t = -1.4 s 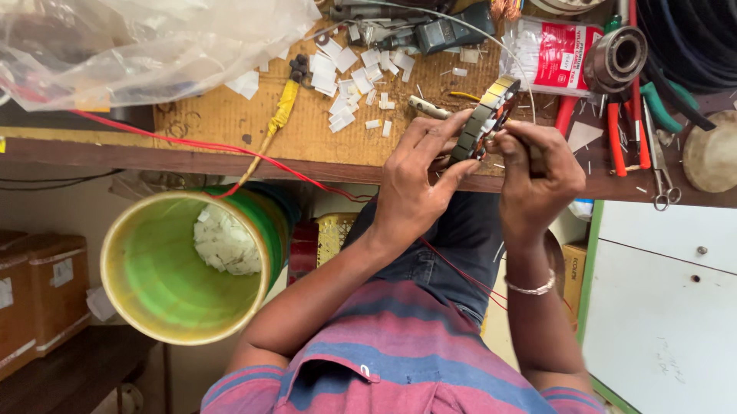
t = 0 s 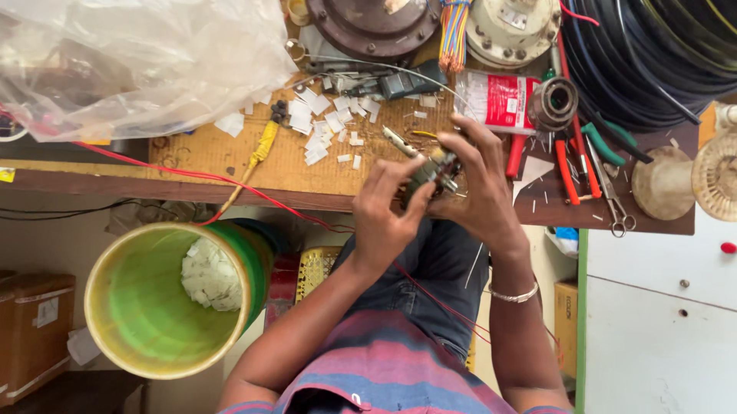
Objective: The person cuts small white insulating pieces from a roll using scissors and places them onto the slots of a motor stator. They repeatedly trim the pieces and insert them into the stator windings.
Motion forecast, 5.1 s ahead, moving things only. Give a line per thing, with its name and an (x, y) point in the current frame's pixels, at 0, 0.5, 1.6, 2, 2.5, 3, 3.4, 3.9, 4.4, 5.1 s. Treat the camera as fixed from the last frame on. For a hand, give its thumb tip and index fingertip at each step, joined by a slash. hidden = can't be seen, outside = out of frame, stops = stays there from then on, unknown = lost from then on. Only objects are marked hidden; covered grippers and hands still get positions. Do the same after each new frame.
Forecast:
motor stator with copper windings and shaft: (433, 173) (462, 203) (474, 169) (461, 146) (452, 148) (458, 151) (474, 196) (465, 204) (481, 204) (454, 141)
left hand: (431, 185)/(421, 156) (461, 232)/(453, 214) (469, 174)/(461, 148) (457, 157)/(440, 133) (455, 179)/(435, 135) (464, 198)/(440, 149) (464, 233)/(454, 202) (465, 236)/(453, 216) (469, 227)/(470, 204) (459, 148)/(435, 119)
right hand: (426, 207)/(445, 141) (446, 210)/(497, 210) (471, 192)/(509, 155) (471, 171)/(464, 153) (466, 182)/(456, 148) (470, 174)/(480, 153) (461, 199)/(488, 181) (457, 213)/(488, 209) (469, 208)/(496, 197) (499, 165)/(505, 118)

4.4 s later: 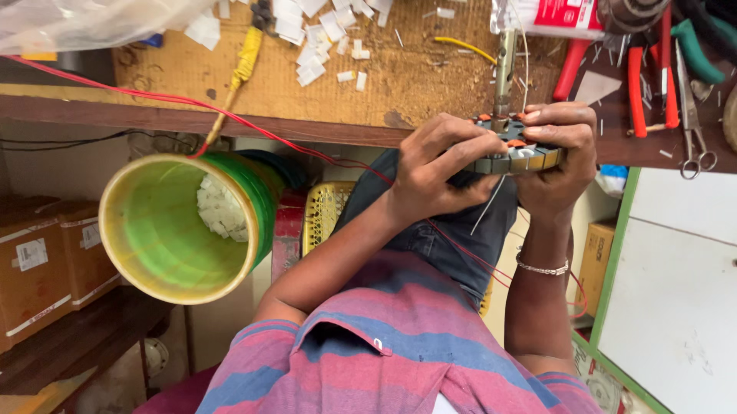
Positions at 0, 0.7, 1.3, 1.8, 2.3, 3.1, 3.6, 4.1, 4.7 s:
motor stator with copper windings and shaft: (507, 147) (474, 56) (461, 44) (420, 43) (424, 47) (429, 54) stops
pile of white insulation offcuts: (322, 44) (322, 44) (322, 44) (322, 44) (325, 41) (330, 37) outside outside outside
left hand: (493, 171)/(496, 143) (486, 65)/(455, 24) (482, 56)/(448, 27) (456, 63)/(392, 15) (218, 197)/(213, 191) (245, 220)/(246, 192) (241, 213)/(244, 185) (221, 211)/(220, 188) (191, 221)/(194, 202)
right hand: (496, 146)/(533, 132) (539, 91)/(558, 17) (480, 81)/(477, 36) (498, 81)/(507, 53) unknown

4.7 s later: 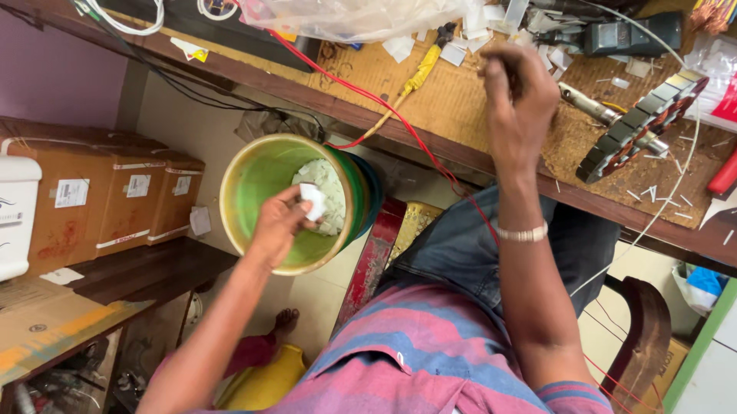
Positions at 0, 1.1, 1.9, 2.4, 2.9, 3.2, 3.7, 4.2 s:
metal scissors: outside outside outside outside (612, 296) (603, 287) (595, 287) (600, 284)
handful of white insulating pieces: (311, 201) (517, 118) stops
single white insulating piece: hidden hidden (473, 135) (532, 224) (670, 259) (662, 256) (661, 255) (651, 254)
left hand: (316, 202)/(321, 186) (487, 120)/(503, 80) (471, 135)/(475, 122) (528, 227)/(538, 219) (666, 252)/(671, 246) (665, 250)/(660, 246) (664, 250)/(660, 245) (656, 248)/(651, 247)
right hand: (490, 65)/(485, 62) (562, 257)/(559, 251) outside outside (570, 336)/(554, 285) (565, 342)/(546, 282) (552, 336)/(546, 286) (558, 330)/(549, 278)

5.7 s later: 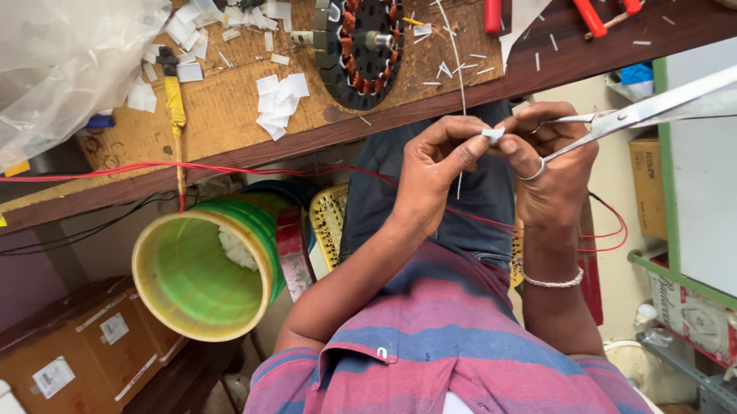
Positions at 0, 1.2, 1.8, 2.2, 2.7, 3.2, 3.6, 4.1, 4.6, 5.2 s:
metal scissors: (616, 121) (472, 168) (478, 203) (469, 194) (462, 197) (455, 199) (461, 204) (604, 158) (593, 185) (466, 198)
single white insulating piece: (493, 136) (454, 112) (472, 159) (457, 150) (449, 155) (441, 164) (444, 165) (487, 194) (487, 198) (442, 149)
left hand: (480, 142)/(485, 136) (451, 112)/(454, 111) (473, 157)/(482, 142) (455, 150)/(465, 140) (447, 154)/(456, 148) (434, 156)/(441, 154) (436, 156)/(442, 154) (469, 197)/(487, 150) (489, 214)/(487, 195) (438, 157)/(417, 84)
right hand: (503, 140)/(523, 114) (479, 230)/(465, 201) (483, 285)/(446, 243) (486, 273)/(441, 230) (478, 273)/(440, 235) (472, 266)/(442, 239) (474, 262)/(456, 246) (513, 199)/(518, 158) (495, 205)/(505, 186) (481, 274)/(429, 226)

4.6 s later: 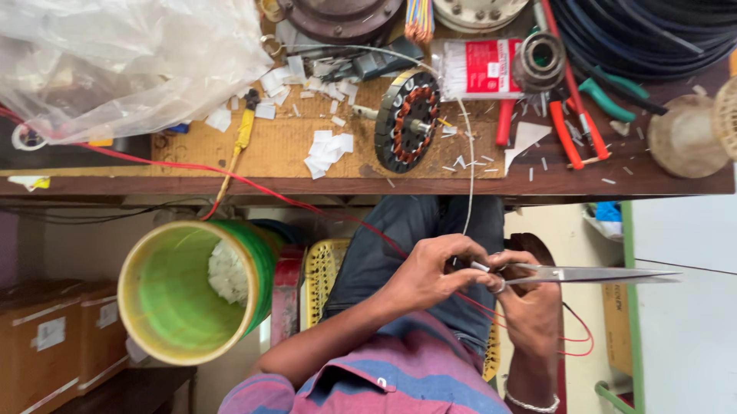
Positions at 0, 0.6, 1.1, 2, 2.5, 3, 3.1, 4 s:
metal scissors: (564, 275) (465, 262) (453, 272) (445, 273) (453, 275) (453, 282) (453, 285) (617, 112)
single white insulating piece: (480, 267) (457, 215) (449, 225) (438, 234) (444, 240) (441, 247) (439, 249) (452, 249)
left hand: (481, 277)/(482, 262) (454, 220)/(450, 165) (447, 220)/(455, 212) (437, 227)/(443, 223) (444, 233)/(448, 230) (441, 241)/(445, 235) (441, 243)/(444, 236) (443, 247)/(444, 242)
right hand: (485, 276)/(496, 263) (467, 326)/(426, 281) (456, 342)/(421, 294) (443, 337)/(430, 315) (451, 336)/(430, 301) (449, 345)/(440, 323) (448, 346)/(441, 326) (627, 139)/(639, 119)

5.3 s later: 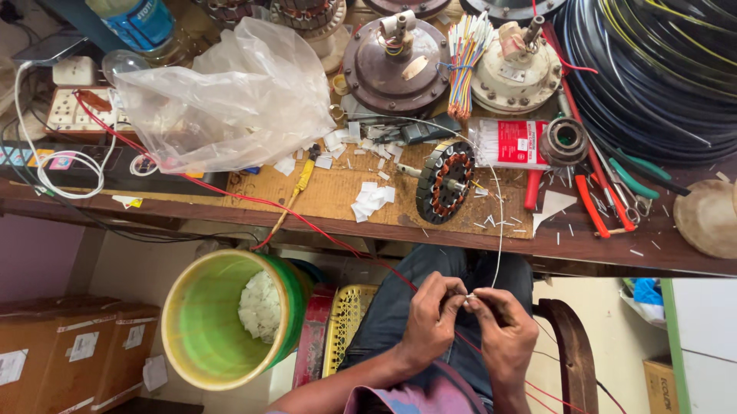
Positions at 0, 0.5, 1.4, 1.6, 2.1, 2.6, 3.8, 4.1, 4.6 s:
motor stator with copper windings and shaft: (444, 181) (444, 181) (444, 181) (444, 181) (440, 175) (439, 175) (439, 171) (435, 177) (431, 165)
single white insulating piece: (469, 298) (479, 310) (463, 298) (469, 238) (429, 176) (426, 178) hidden hidden hidden
left hand: (462, 295)/(461, 292) (469, 324)/(476, 308) (459, 301)/(449, 296) (433, 244)/(426, 240) (431, 203)/(413, 166) (431, 201)/(411, 167) (425, 201)/(411, 167) (421, 196)/(408, 167) (415, 175)/(404, 169)
right hand: (474, 299)/(478, 291) (483, 308)/(483, 309) (462, 301)/(474, 296) (466, 241)/(476, 243) (430, 175)/(434, 178) (429, 185)/(432, 172) (440, 204)/(428, 171) (446, 200)/(436, 164) (421, 220)/(434, 170)

